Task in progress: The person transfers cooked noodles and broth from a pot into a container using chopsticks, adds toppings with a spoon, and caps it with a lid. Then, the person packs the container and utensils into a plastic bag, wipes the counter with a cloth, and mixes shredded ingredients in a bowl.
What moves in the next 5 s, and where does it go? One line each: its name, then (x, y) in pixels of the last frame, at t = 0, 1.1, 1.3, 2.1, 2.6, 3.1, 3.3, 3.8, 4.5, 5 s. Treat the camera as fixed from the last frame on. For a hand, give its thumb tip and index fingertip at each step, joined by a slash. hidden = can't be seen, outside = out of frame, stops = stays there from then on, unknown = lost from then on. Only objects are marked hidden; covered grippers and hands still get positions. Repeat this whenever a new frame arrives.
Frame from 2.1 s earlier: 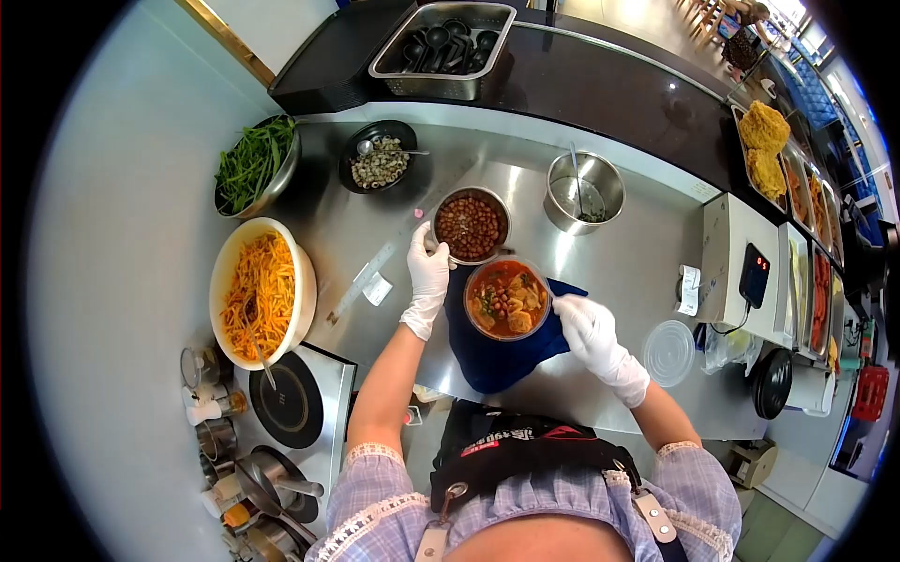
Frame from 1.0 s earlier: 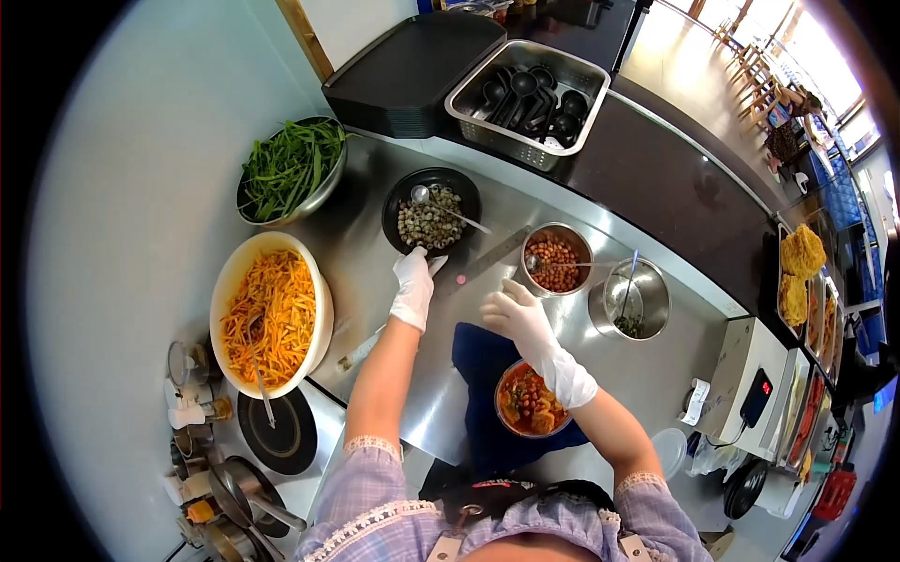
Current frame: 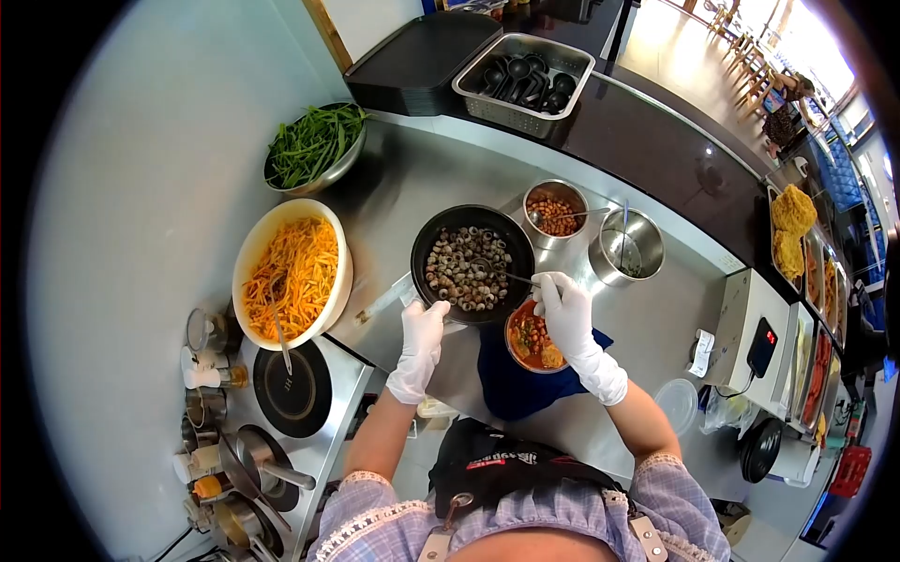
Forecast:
black bowl of snails: (472, 264) (461, 273) (463, 273) (475, 281) (473, 279) (469, 271) (469, 269) (470, 254) (442, 196) (438, 192)
metal snail spoon: (509, 275) (552, 302) (570, 321) (520, 302) (528, 289) (566, 323) (558, 332) (517, 267) (465, 186) (465, 186)
left hand: (447, 302)/(447, 294) (433, 308)/(432, 299) (434, 309)/(433, 300) (448, 316)/(447, 306) (443, 314)/(442, 304) (438, 306)/(438, 296) (438, 302)/(438, 294) (440, 289)/(440, 279) (434, 217)/(435, 217) (412, 261)/(412, 253)
right hand: (542, 279)/(536, 280) (611, 303)/(598, 307) (615, 338)/(605, 338) (556, 322)/(550, 318) (581, 294)/(569, 297) (615, 341)/(604, 340) (592, 360)/(590, 349) (563, 290)/(557, 275) (680, 436)/(685, 433) (654, 427)/(657, 426)

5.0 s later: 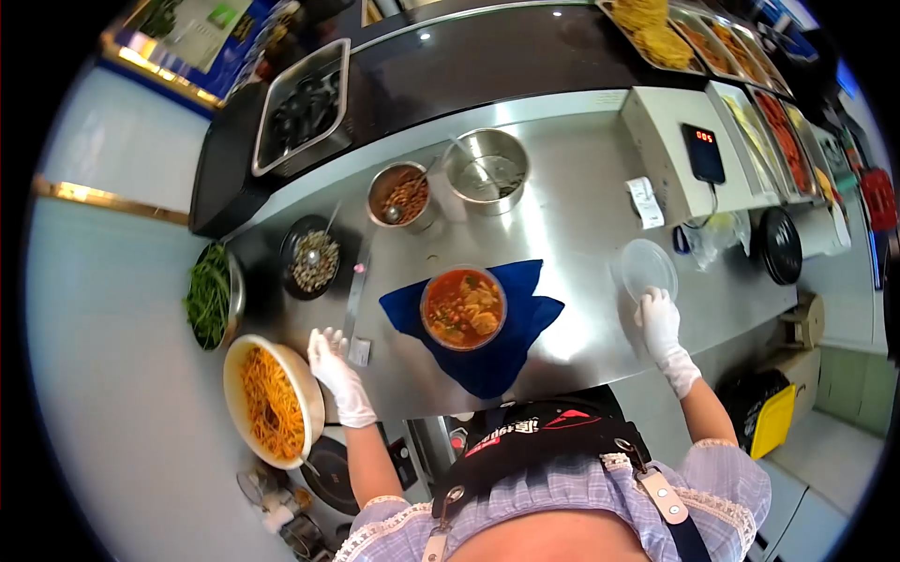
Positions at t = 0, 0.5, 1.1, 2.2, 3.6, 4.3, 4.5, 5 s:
clear round plastic lid: (645, 273) (447, 337) (456, 308) stops
left hand: (317, 336)/(317, 328) (407, 364)/(413, 351) (426, 331)/(429, 329) (419, 288)/(426, 289) (422, 312)/(427, 315) (446, 342)/(453, 339) (458, 345)/(463, 343) (467, 345)/(469, 342)
right hand: (643, 310)/(645, 307) (474, 313)/(472, 307) (479, 272)/(481, 270) (475, 264)/(475, 266) (493, 286)/(495, 286) (499, 308)/(503, 310) (498, 316)/(503, 319) (497, 321)/(501, 323)

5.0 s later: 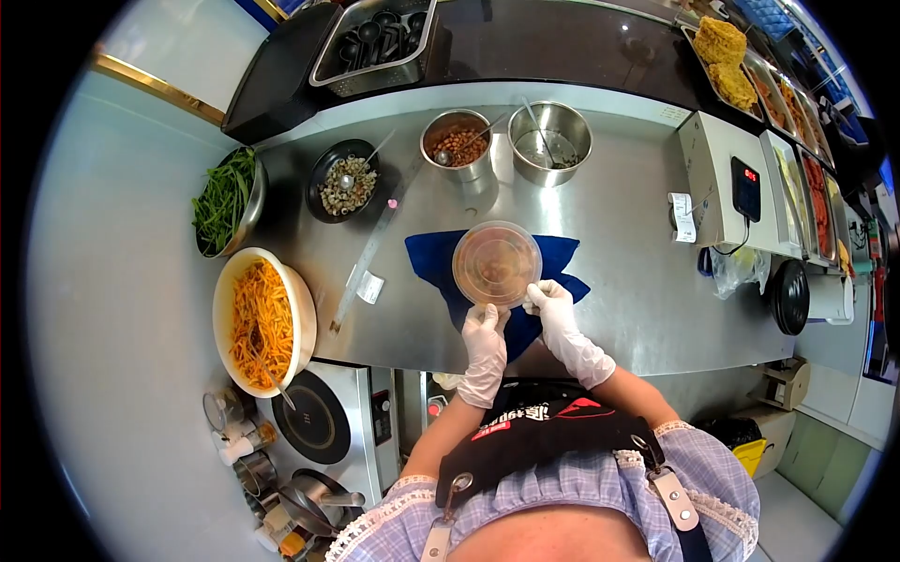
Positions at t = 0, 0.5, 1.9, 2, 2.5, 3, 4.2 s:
white printed plastic bag: hidden hidden hidden hidden hidden (692, 356) (670, 422)
left hand: (492, 302)/(493, 300) (492, 304)/(492, 301) (510, 307)/(520, 235) (507, 309)/(523, 240) (488, 309)/(524, 240) (599, 394)/(617, 365) (677, 410)/(675, 414)
right hand: (528, 286)/(531, 289) (528, 287)/(527, 292) (515, 303)/(528, 248) (519, 309)/(537, 255) (661, 383)/(657, 385) (684, 358)/(680, 358) (652, 472)/(650, 467)

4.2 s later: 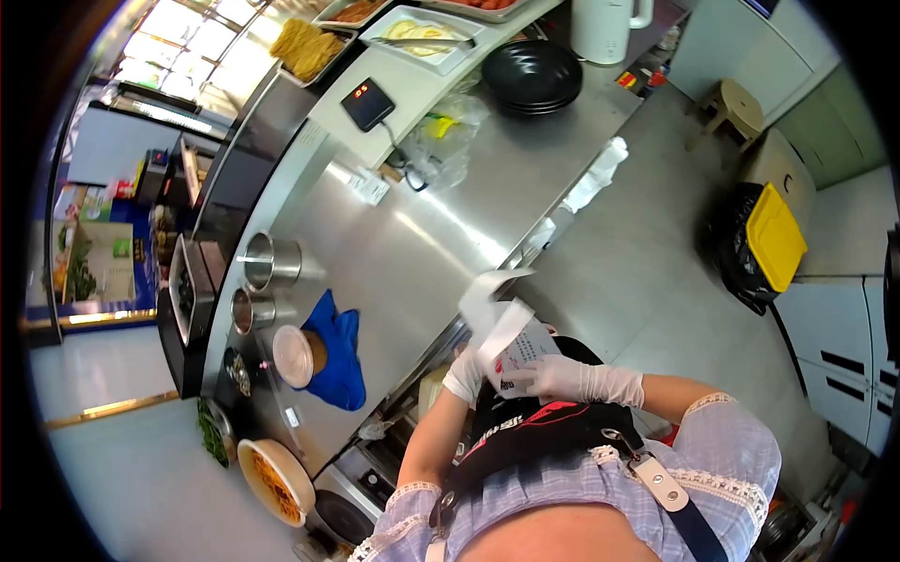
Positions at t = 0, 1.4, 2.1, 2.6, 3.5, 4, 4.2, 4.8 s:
white printed plastic bag: (506, 334) (303, 394) (285, 370) (302, 329) (291, 304) (303, 313) (311, 307) (313, 309)
left hand: (498, 318)/(522, 316) (291, 386)/(299, 373) (273, 362)/(280, 356) (299, 313)/(308, 308) (283, 310)/(251, 306) (306, 307)/(305, 298) (286, 305)/(289, 295) (316, 318)/(322, 303)
right hand: (540, 394)/(530, 391) (279, 371)/(294, 374) (279, 349)/(286, 348) (289, 325)/(298, 324) (292, 253)/(292, 258) (268, 272)/(254, 261) (303, 326)/(294, 320) (314, 292)/(300, 287)

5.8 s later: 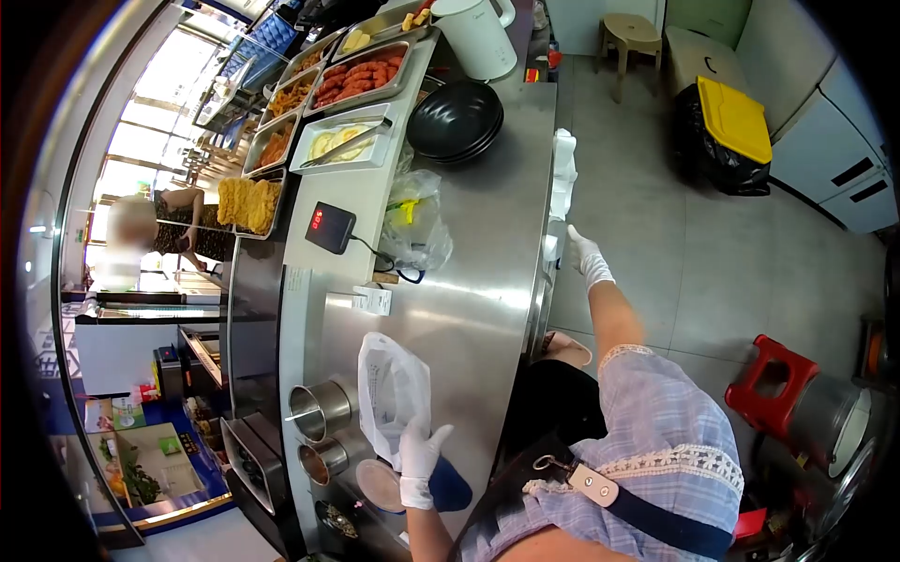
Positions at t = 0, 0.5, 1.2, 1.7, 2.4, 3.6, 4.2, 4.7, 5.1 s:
white printed plastic bag: (394, 396) (388, 393) (369, 404) (445, 314) (469, 284) (393, 451) (392, 448) (385, 445) (384, 450)
small clear plastic bag: hidden (568, 235) (570, 237) (571, 237) (567, 213) (186, 331) (197, 344) (195, 352) hidden
left hand: (446, 425)/(431, 421) (442, 419)/(429, 419) (428, 400)/(378, 386) (526, 329)/(520, 309) (557, 243)/(553, 245) (410, 421)/(412, 421) (395, 420)/(400, 416) (389, 416)/(393, 419) (400, 426)/(393, 423)
right hand: (566, 229)/(568, 236) (577, 226)/(576, 234) (583, 238)/(580, 233) (573, 216)/(583, 217) (578, 184)/(567, 200) (188, 323)/(186, 323) (192, 335)/(191, 336) (199, 333)/(198, 324) (324, 447)/(336, 449)

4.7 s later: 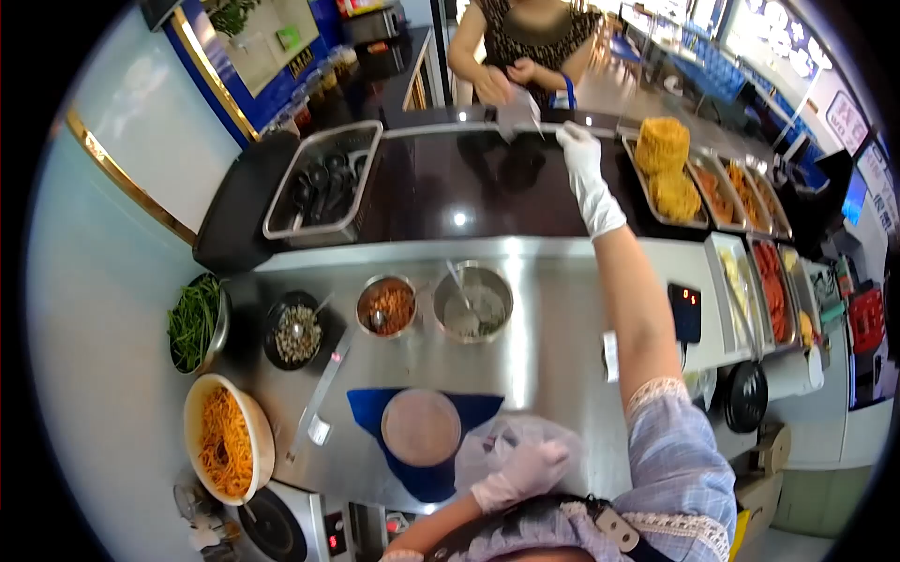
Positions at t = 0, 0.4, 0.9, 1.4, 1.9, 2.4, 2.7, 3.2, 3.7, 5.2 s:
white printed plastic bag: (515, 452) (504, 450) (522, 468) (526, 449) (534, 439) (524, 430) (526, 428) (529, 431) (525, 443) (530, 438)
left hand: (568, 462)/(560, 462) (553, 469)/(555, 463) (554, 522)/(544, 511) (506, 461)/(506, 453) (522, 448)/(519, 433) (521, 464)/(524, 404) (527, 455)/(531, 411) (528, 466)/(536, 435) (472, 471)/(468, 464) (377, 442)/(382, 438)
right hand: (557, 128)/(562, 121) (546, 439)/(539, 444) (537, 499)/(525, 492) (560, 450)/(545, 439) (558, 434)/(556, 418) (568, 452)/(553, 440) (556, 450)/(555, 413) (564, 440)/(558, 415) (515, 439)/(510, 430) (450, 409)/(454, 405)

